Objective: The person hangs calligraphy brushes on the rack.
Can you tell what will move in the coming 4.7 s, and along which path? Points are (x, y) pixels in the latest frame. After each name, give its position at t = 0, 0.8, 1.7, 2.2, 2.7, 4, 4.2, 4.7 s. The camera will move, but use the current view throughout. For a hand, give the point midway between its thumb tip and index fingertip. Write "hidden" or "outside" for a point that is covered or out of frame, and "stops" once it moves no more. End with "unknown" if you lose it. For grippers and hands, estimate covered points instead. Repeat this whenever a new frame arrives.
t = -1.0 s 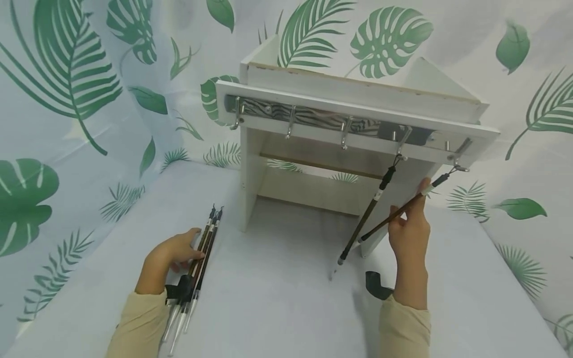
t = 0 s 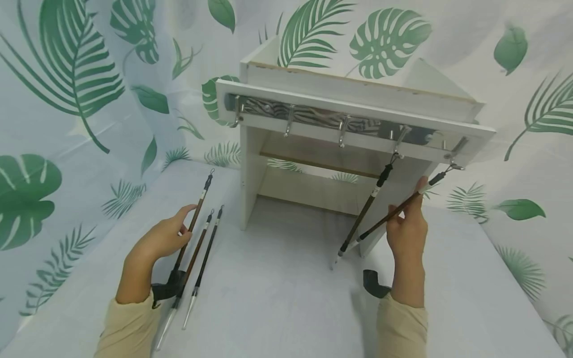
brown calligraphy brush: (186, 239) (206, 203) (205, 207) (204, 206) (205, 202) (212, 195) stops
left hand: (204, 219) (220, 190) (222, 195) (221, 194) (223, 192) (229, 191) (230, 192) (231, 196)

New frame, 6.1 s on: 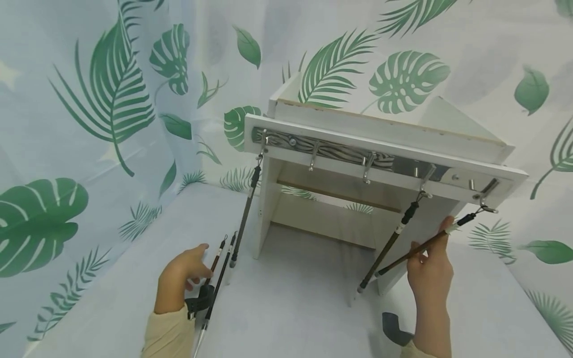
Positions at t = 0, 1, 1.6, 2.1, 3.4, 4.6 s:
reddish-brown calligraphy brush: (205, 287) (195, 260) (241, 232) (284, 241) (277, 243) (281, 233)
left hand: (219, 259) (211, 232) (256, 219) (298, 231) (300, 225) (299, 226)

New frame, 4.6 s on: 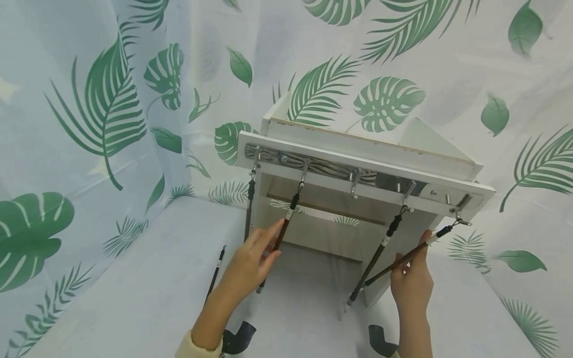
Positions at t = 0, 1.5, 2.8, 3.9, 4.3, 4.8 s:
reddish-brown calligraphy brush: (278, 244) (293, 227) stops
dark calligraphy brush: (209, 291) (209, 291) (207, 264) (246, 249) (300, 261) (325, 261)
left hand: (291, 237) (232, 250) (220, 259) (256, 247) (302, 259) (325, 257)

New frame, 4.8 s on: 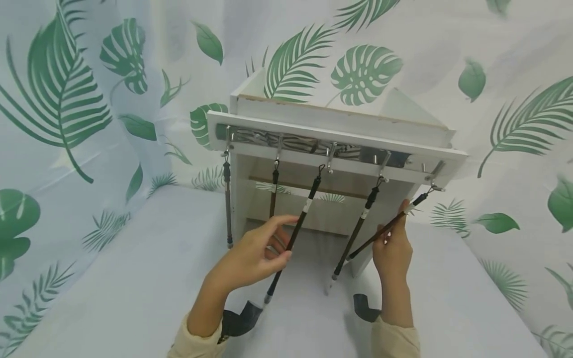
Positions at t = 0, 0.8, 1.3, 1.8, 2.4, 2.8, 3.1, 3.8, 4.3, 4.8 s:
dark calligraphy brush: (293, 240) (305, 238) (304, 238) (307, 236) (310, 237) (312, 241) (312, 241) (309, 237) (308, 230) (308, 226)
left hand: (304, 237) (316, 240) (316, 240) (318, 239) (322, 238) (324, 239) (324, 238) (320, 242) (318, 237) (316, 232)

